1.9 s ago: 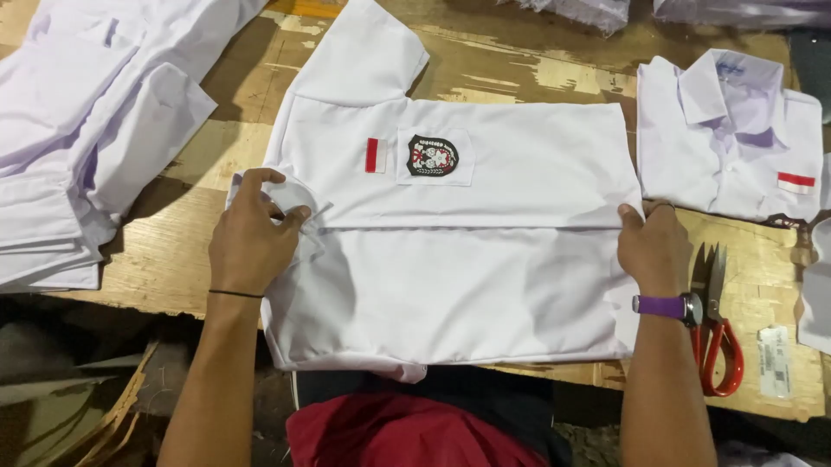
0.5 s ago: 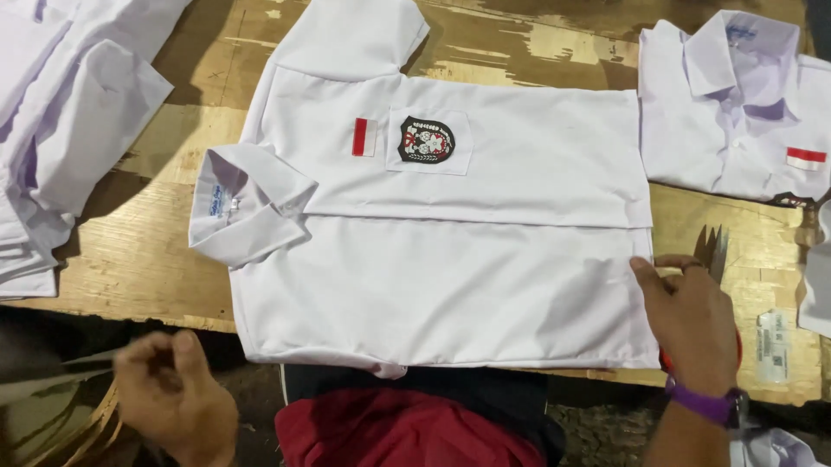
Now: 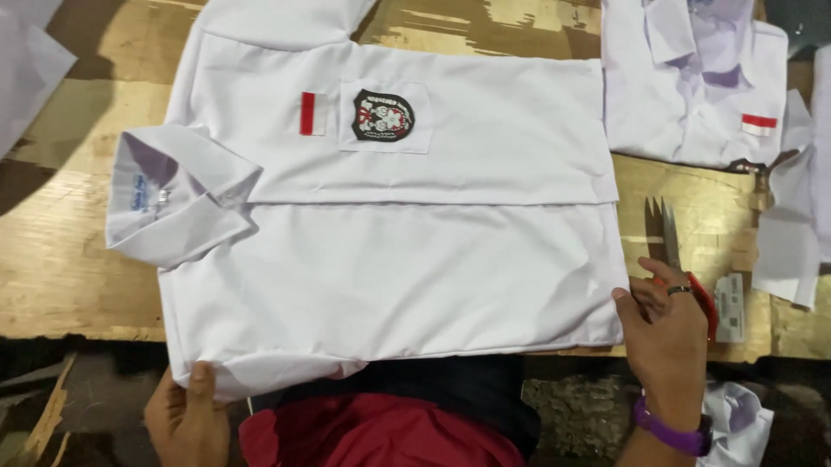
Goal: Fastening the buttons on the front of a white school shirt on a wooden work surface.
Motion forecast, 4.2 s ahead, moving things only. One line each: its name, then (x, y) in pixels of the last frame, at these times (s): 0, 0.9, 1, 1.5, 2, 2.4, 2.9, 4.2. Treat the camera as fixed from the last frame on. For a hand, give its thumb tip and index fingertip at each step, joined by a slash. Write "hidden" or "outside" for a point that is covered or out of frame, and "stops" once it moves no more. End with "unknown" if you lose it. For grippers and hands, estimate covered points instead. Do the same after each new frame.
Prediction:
white school shirt with pocket badge: (383, 205) (384, 202) (382, 202) (380, 196) (392, 201) stops
left hand: (200, 363)/(207, 346) (269, 415)/(269, 411) (276, 431)/(271, 416) (235, 364)/(232, 375) (186, 363)/(201, 375) (185, 351)/(210, 370) (90, 309)/(65, 295) (112, 159)/(139, 143)
right hand: (619, 290)/(618, 296) (617, 328)/(632, 321) (618, 329)/(637, 318) (537, 290)/(559, 241) (541, 282)/(562, 234) (535, 272)/(571, 223) (527, 243)/(563, 193) (509, 116)/(525, 81)

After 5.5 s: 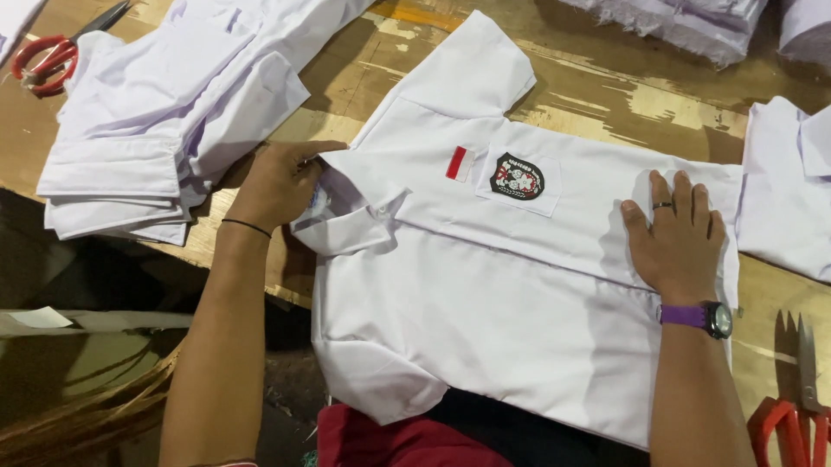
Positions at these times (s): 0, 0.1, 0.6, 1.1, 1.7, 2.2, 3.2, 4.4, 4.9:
left hand: (306, 173)/(344, 151) (321, 165)/(338, 145) (321, 163)/(332, 153) (339, 163)/(340, 160) (330, 180)/(351, 159) (305, 171)/(313, 151) (314, 137)/(317, 127) (383, 66)/(368, 55) (296, 366)/(293, 342)
right hand: (632, 203)/(655, 176) (632, 203)/(654, 178) (631, 203)/(656, 178) (631, 201)/(660, 177) (555, 94)/(558, 80) (509, 60)/(516, 71) (458, 152)/(467, 118) (639, 167)/(668, 143) (730, 311)/(756, 298)

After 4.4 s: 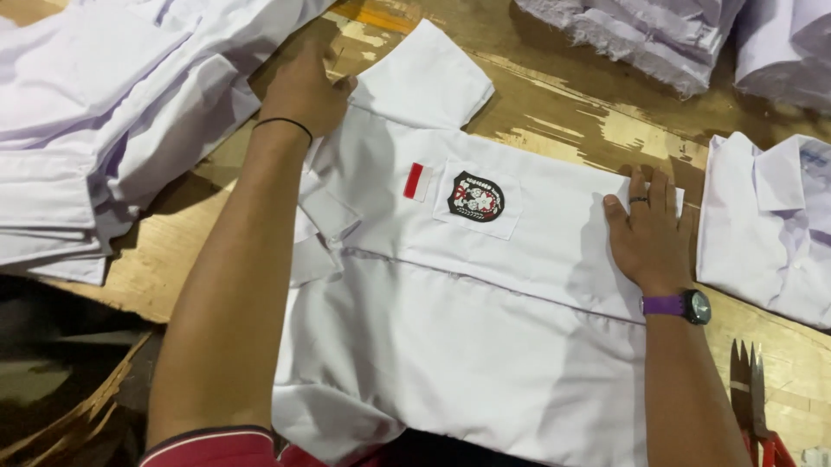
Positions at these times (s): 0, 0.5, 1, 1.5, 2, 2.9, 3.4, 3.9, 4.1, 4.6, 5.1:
white school shirt with pocket badge: (461, 276) (469, 278) (466, 274) (491, 250) (469, 276) (469, 290) (469, 293) (472, 293) (470, 292) (465, 299) (465, 299)
left hand: (350, 78)/(332, 64) (250, 421)/(245, 392) (266, 401)/(300, 408) (213, 278)/(209, 273) (259, 248)/(240, 258) (322, 220)/(290, 236) (320, 228)/(298, 252) (318, 223)/(280, 266) (320, 229)/(292, 255) (309, 237)/(272, 225) (449, 394)/(525, 375)
right hand: (613, 197)/(638, 172) (692, 339)/(714, 325) (673, 318)/(689, 323) (687, 310)/(692, 323) (679, 318)/(687, 326) (684, 329)/(685, 334) (693, 338)/(689, 341) (685, 331)/(686, 341) (678, 337)/(703, 335) outside/(805, 368) outside/(487, 401)

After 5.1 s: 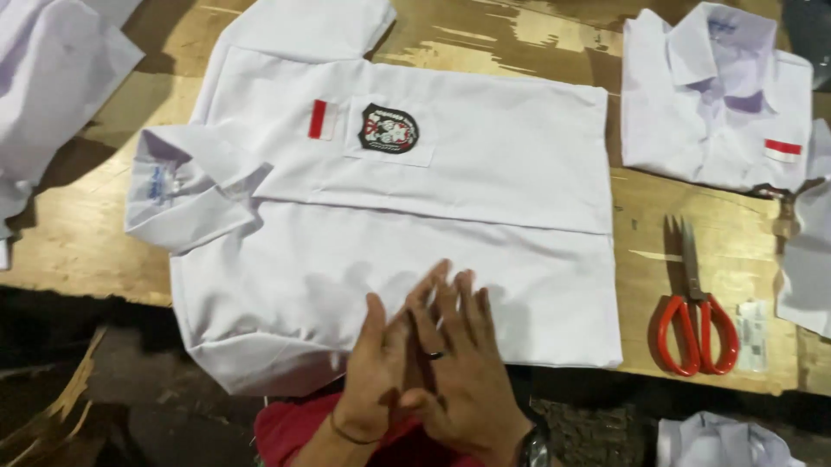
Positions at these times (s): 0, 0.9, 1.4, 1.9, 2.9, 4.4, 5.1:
white school shirt with pocket badge: (390, 211) (390, 211) (390, 214) (391, 217) (408, 224) (409, 234) (393, 209)
left hand: (372, 293)/(448, 266) (455, 383)/(482, 356) (157, 387)/(120, 383) (209, 374)/(207, 365) (215, 355)/(233, 343) (174, 183)/(165, 163) (145, 159)/(145, 159)
right hand: (404, 400)/(416, 298) (510, 355)/(448, 364) (606, 320)/(620, 311) (620, 322)/(624, 330) (605, 222)/(629, 210) (624, 217)/(640, 216) (601, 185)/(613, 182)

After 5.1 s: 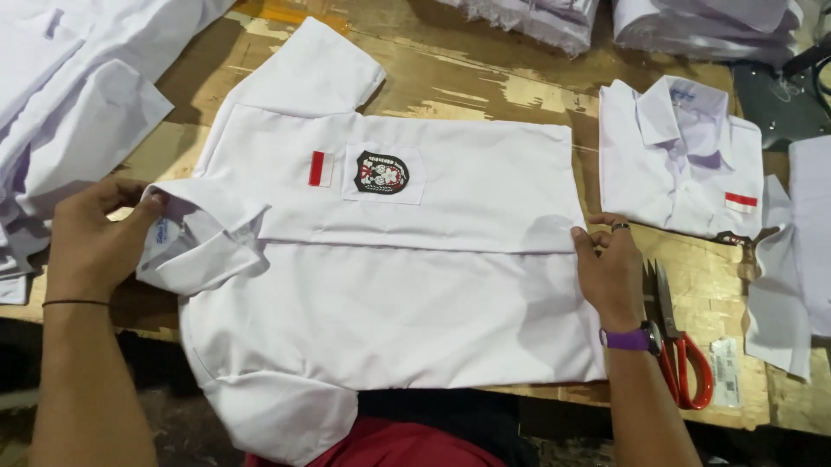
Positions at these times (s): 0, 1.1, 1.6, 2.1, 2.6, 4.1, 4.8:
folded white school shirt: (680, 166) (676, 160) (677, 161) (663, 158) (680, 164) stops
left hand: (158, 200)/(158, 199) (146, 201)/(143, 195) (144, 200)/(141, 195) (139, 201)/(136, 195) (136, 202)/(134, 194) (154, 201)/(152, 195) (250, 229)/(231, 187)
right hand: (578, 228)/(589, 225) (688, 146)/(703, 152) (696, 147)/(695, 159) (677, 153)/(676, 164) (680, 144)/(700, 152) (587, 211)/(594, 219) (568, 258)/(579, 218)

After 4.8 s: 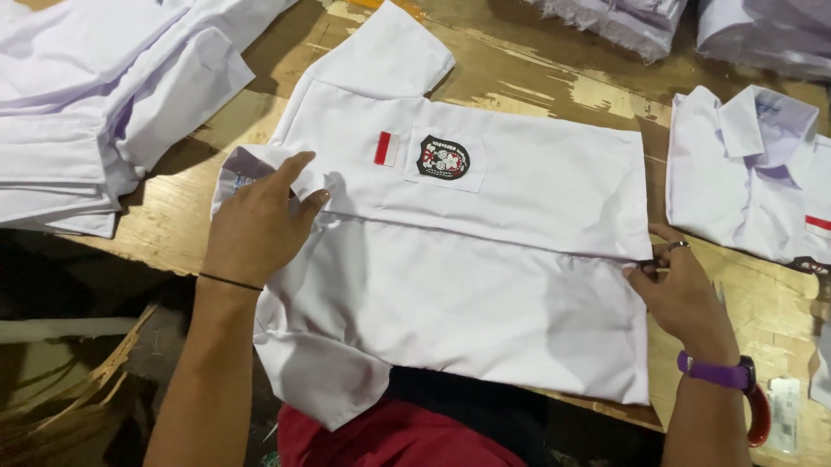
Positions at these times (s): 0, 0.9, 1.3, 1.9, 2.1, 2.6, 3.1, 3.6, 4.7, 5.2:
white school shirt with pocket badge: (444, 231) (444, 231) (443, 231) (444, 230) (440, 229) (441, 231) (447, 242) (468, 228) (457, 230) (439, 247)
left hand: (320, 199)/(306, 157) (316, 205)/(311, 193) (319, 209)/(308, 188) (301, 200)/(308, 185) (308, 200)/(307, 186) (307, 196)/(295, 175) (335, 139)/(346, 119) (400, 72)/(434, 73) (388, 383)/(387, 360) (312, 389)/(316, 362)
right hand: (627, 270)/(643, 230) (636, 252)/(648, 238) (658, 242)/(660, 222) (590, 264)/(607, 227) (593, 271)/(598, 245) (614, 273)/(617, 247) (586, 365)/(601, 336) (534, 398)/(554, 373) (613, 381)/(629, 374) unknown

